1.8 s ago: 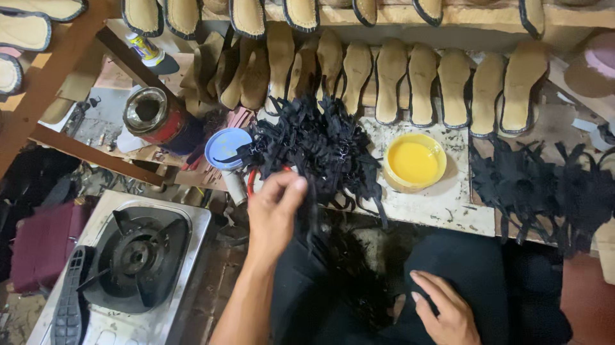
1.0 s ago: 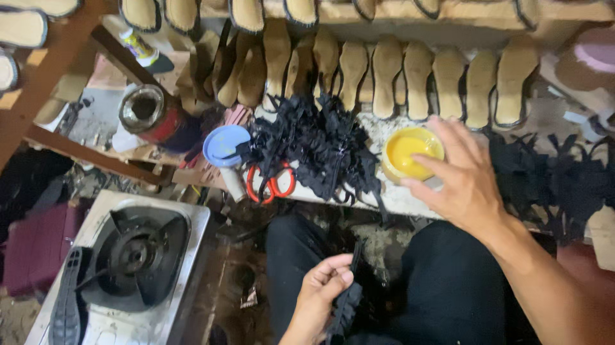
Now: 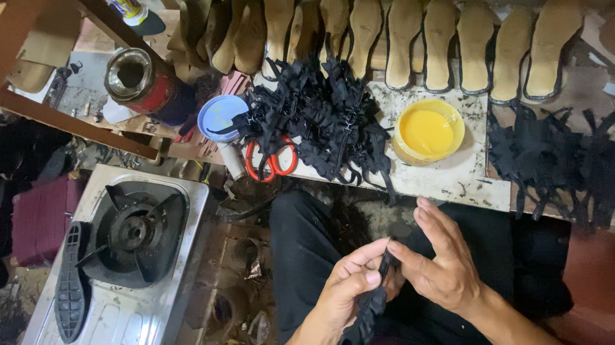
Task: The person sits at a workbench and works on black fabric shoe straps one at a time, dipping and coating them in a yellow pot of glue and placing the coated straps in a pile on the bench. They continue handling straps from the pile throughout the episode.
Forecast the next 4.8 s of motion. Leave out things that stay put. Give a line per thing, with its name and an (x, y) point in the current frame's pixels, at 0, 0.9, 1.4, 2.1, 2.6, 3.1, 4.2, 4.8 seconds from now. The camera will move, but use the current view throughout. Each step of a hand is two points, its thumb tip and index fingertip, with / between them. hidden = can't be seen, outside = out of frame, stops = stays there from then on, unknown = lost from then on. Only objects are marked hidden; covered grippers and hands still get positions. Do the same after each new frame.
black ruffled fabric shoe strap: (371, 305) (384, 256) (361, 252) (354, 220) (361, 219) (347, 212) (484, 238) hidden
left hand: (374, 277)/(389, 245) (382, 279)/(386, 272) (365, 263)/(366, 265) (357, 236)/(358, 236) (365, 233)/(370, 232) (357, 228)/(362, 226) (392, 273)/(401, 271) (359, 234)/(364, 230)
right hand: (406, 251)/(390, 243) (390, 255)/(401, 200) (401, 203)/(408, 169) (390, 275)/(374, 256) (397, 269)/(376, 256) (398, 271)/(378, 264) (492, 256)/(538, 220) (587, 243)/(606, 220)

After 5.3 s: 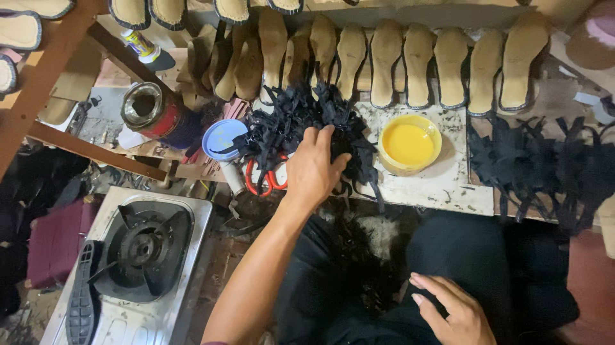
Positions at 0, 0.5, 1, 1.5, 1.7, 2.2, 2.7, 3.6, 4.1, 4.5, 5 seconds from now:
black ruffled fabric shoe strap: hidden (337, 176) (381, 270) (359, 280) (361, 290) (353, 292) (365, 297) (364, 302) (385, 247) (368, 231) (362, 222)
left hand: (344, 158)/(330, 132) (327, 180)/(327, 171) (360, 243)/(359, 226) (346, 246)/(348, 242) (350, 253)/(349, 249) (346, 252)/(353, 243) (361, 259)/(369, 244) (362, 266)/(367, 246) (367, 261)/(371, 248) (371, 261)/(367, 268) (366, 247)/(363, 257)
right hand: (418, 298)/(416, 276) (419, 276)/(424, 240) (379, 264)/(410, 204) (389, 239)/(394, 207) (397, 181)/(408, 148) (400, 216)/(401, 201) (386, 257)/(368, 242) (400, 234)/(380, 218) (388, 253)/(406, 202) (393, 248)/(398, 212) (395, 279)/(376, 263)

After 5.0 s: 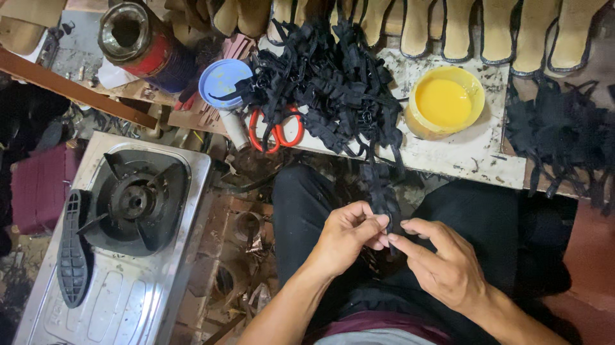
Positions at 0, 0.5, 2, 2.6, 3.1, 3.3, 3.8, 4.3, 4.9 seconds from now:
black ruffled fabric shoe strap: (381, 192) (374, 187) (573, 191) hidden hidden hidden hidden hidden hidden
black ruffled fabric shoe strap: hidden hidden hidden hidden hidden hidden (410, 215) (412, 250) (399, 273)
left hand: (382, 218)/(378, 228) (377, 215)/(377, 221) (399, 260)/(402, 247) (376, 205)/(374, 197) (355, 102)/(365, 76) (359, 93)/(362, 81) (386, 218)/(404, 201) (395, 229)/(392, 214) (397, 248)/(401, 245)
right hand: (412, 253)/(395, 237) (408, 261)/(403, 251) (579, 216)/outside (598, 221)/outside (465, 256)/(483, 222) (464, 257)/(479, 223) (438, 239)/(463, 192) (407, 251)/(437, 196) (407, 229)/(419, 184)

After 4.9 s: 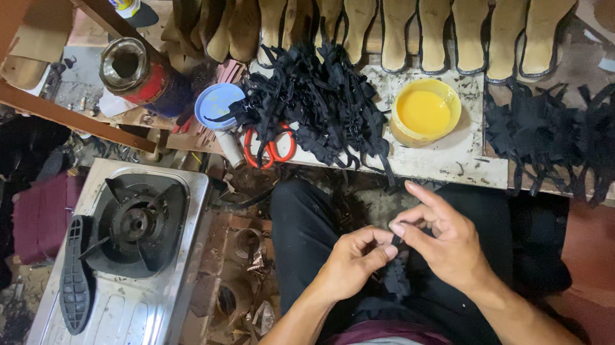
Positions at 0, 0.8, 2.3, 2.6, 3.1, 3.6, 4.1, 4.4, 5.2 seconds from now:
black ruffled fabric shoe strap: (396, 274) (374, 282) (367, 296) (368, 294) (375, 288) (381, 247) (374, 219) (365, 212) (373, 202)
left hand: (393, 250)/(396, 247) (365, 243)/(369, 232) (369, 252)/(382, 226) (367, 248)/(380, 225) (376, 245)/(384, 227) (362, 221)/(359, 200) (376, 246)/(372, 252) (366, 238)/(365, 244) (374, 225)/(373, 230)
right hand: (401, 230)/(409, 187) (414, 153)/(428, 119) (402, 223)/(386, 213) (404, 225)/(386, 217) (405, 220)/(383, 215) (389, 249)/(391, 203) (392, 217)/(391, 176) (423, 154)/(434, 130) (406, 252)/(387, 241)

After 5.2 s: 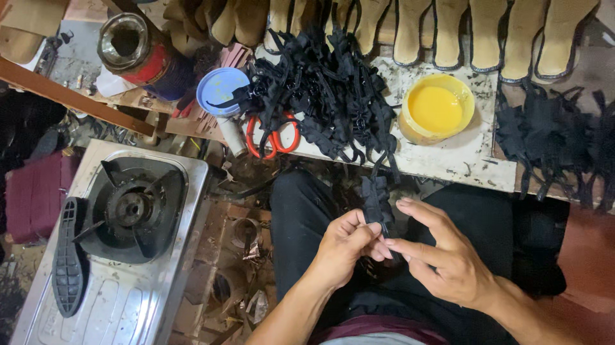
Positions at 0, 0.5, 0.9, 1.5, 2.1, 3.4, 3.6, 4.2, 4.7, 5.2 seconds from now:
black ruffled fabric shoe strap: (377, 201) (368, 199) (372, 201) (539, 198) outside hidden hidden hidden hidden hidden
black ruffled fabric shoe strap: hidden hidden hidden hidden hidden hidden hidden (348, 116) (351, 111) (359, 129)
left hand: (377, 225)/(375, 230) (368, 221)/(369, 226) (371, 226)/(373, 230) (414, 277)/(415, 262) (392, 256)/(394, 247) (348, 185)/(346, 176) (336, 143)/(332, 127) (345, 139)/(336, 124) (338, 124)/(337, 115) (344, 153)/(344, 143)
right hand: (408, 254)/(391, 243) (415, 255)/(396, 247) (421, 250)/(411, 234) (525, 218)/(573, 181) (614, 139)/outside (566, 194)/(603, 174) (526, 213)/(550, 185) (462, 236)/(465, 209) (445, 243)/(446, 215) (413, 210)/(426, 168)

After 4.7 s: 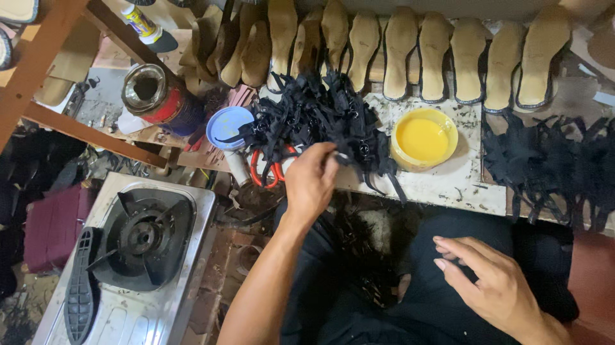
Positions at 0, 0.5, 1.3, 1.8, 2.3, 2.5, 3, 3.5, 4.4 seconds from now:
black ruffled fabric shoe strap: (344, 144) (353, 160) (372, 228) (379, 279) (352, 291) (357, 291) (351, 284) (365, 293) (356, 307)
left hand: (333, 156)/(332, 147) (340, 182)/(339, 172) (354, 196)/(360, 191) (384, 255)/(388, 248) (359, 256)/(364, 251) (361, 255)/(365, 248) (353, 248)/(364, 232) (365, 257)/(375, 238) (363, 270)/(377, 244)
right hand: (440, 267)/(439, 239) (407, 234)/(417, 194) (373, 235)/(393, 186) (395, 236)/(402, 197) (447, 164)/(455, 138) (413, 172)/(428, 135) (414, 219)/(412, 204) (394, 253)/(375, 240) (403, 237)/(391, 220)

